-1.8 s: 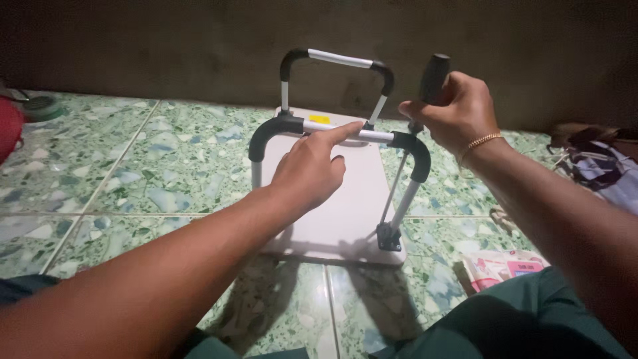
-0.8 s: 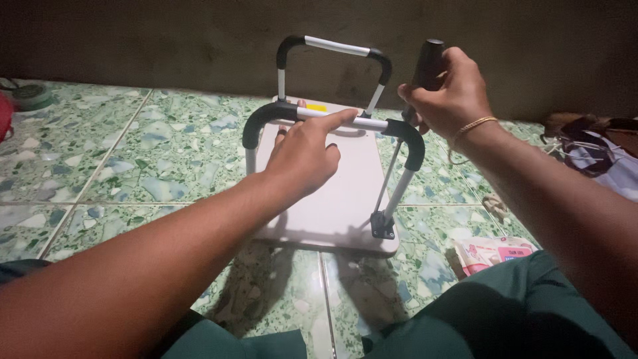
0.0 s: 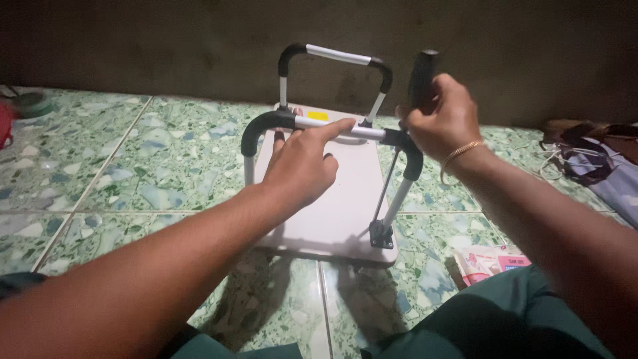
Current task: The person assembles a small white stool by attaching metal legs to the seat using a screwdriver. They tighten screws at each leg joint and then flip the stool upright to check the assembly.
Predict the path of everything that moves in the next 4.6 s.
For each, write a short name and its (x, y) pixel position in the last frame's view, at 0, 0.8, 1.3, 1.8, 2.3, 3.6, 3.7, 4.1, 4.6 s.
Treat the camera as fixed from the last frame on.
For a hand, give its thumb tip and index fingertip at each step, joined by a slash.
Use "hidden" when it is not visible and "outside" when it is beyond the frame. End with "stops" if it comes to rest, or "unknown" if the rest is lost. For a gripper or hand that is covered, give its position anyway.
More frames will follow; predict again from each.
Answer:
small white stool with metal legs: (324, 182) (324, 183) (326, 182) (326, 183) (325, 184) (326, 184) (325, 187) (324, 186) (308, 183)
long black-handled screwdriver: (403, 130) (396, 131) (402, 130) (409, 133) (405, 135) (393, 119) (405, 80) (463, 70) (457, 108)
left hand: (322, 162)/(345, 124) (320, 163)/(345, 124) (323, 161)/(349, 121) (320, 164)/(350, 121) (326, 163)/(349, 120) (321, 166)/(344, 125) (325, 163)/(349, 119) (320, 138)/(305, 137) (250, 88)/(279, 101)
right hand: (405, 113)/(415, 101) (390, 112)/(394, 107) (404, 113)/(400, 102) (404, 112)/(412, 100) (408, 109)/(408, 96) (395, 90)/(400, 74) (419, 61)/(420, 44) (480, 12)/(481, 4) (418, 80)/(424, 63)

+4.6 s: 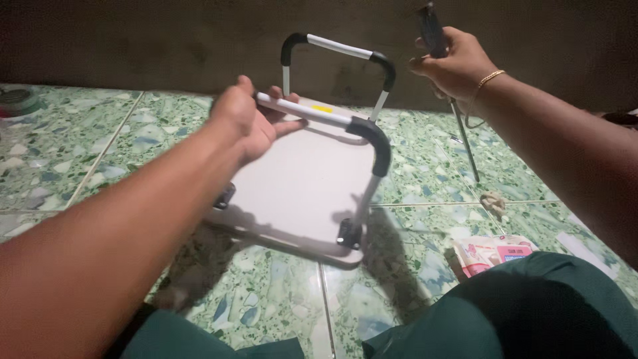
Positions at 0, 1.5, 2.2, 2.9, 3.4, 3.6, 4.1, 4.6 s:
small white stool with metal legs: (302, 175) (314, 89) (322, 93) (330, 101) (327, 99) (326, 100) stops
long black-handled screwdriver: (452, 92) (476, 171) (495, 135) (522, 121) (518, 126) (519, 130) (504, 141) (493, 125)
left hand: (239, 79)/(269, 91) outside/(245, 30) (204, 25)/(227, 98) (201, 54)/(234, 104) (203, 46)/(235, 99) (201, 43)/(227, 92) (100, 20)/(180, 109) (125, 8)/(196, 91)
right hand: (411, 65)/(417, 46) (440, 149)/(449, 148) (465, 99)/(462, 120) (491, 74)/(488, 83) (491, 82)/(488, 90) (490, 77)/(482, 93) (487, 58)/(465, 90) (488, 49)/(482, 68)

